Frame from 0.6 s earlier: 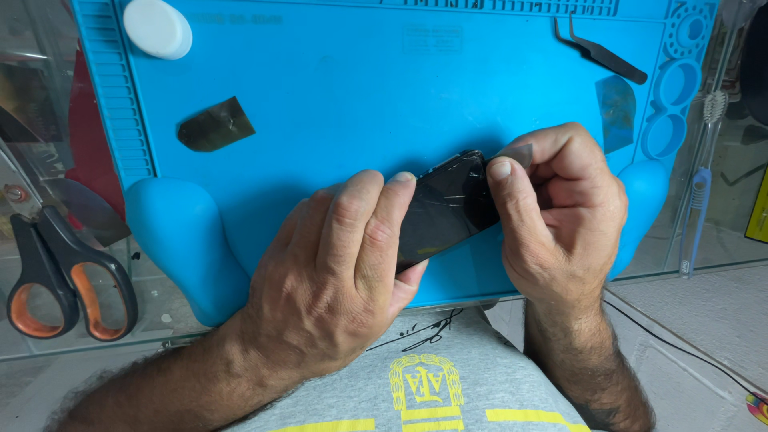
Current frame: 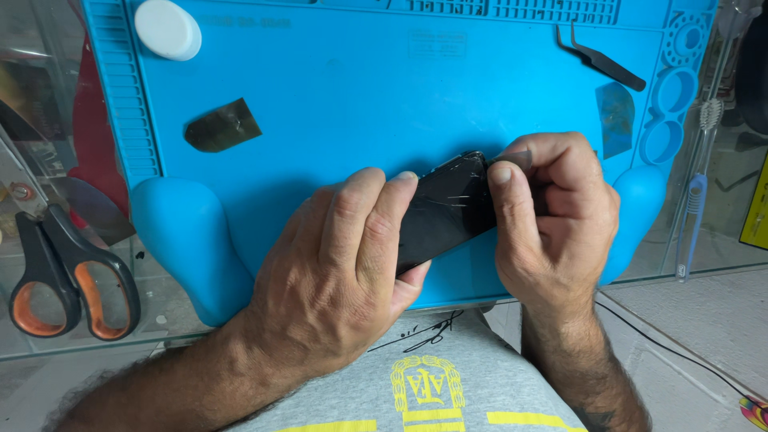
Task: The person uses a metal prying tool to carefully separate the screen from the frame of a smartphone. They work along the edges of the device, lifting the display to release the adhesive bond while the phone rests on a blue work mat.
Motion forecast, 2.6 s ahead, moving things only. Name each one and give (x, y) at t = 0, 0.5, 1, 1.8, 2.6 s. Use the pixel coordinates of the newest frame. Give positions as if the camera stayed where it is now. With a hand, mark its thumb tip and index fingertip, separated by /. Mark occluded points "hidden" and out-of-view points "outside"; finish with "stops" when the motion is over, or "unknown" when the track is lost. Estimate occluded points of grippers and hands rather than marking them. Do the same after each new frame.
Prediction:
thin metal prying tool: (516, 160) (519, 151) (512, 159) (517, 183) (520, 170)
left hand: (417, 250)/(407, 186) (428, 247)/(411, 187) (423, 254)/(405, 185) (437, 272)/(413, 211) (440, 270)/(409, 205)
right hand: (506, 169)/(509, 176) (508, 161)/(508, 172) (500, 167)/(509, 187) (507, 185)/(513, 203) (504, 175)/(505, 185)

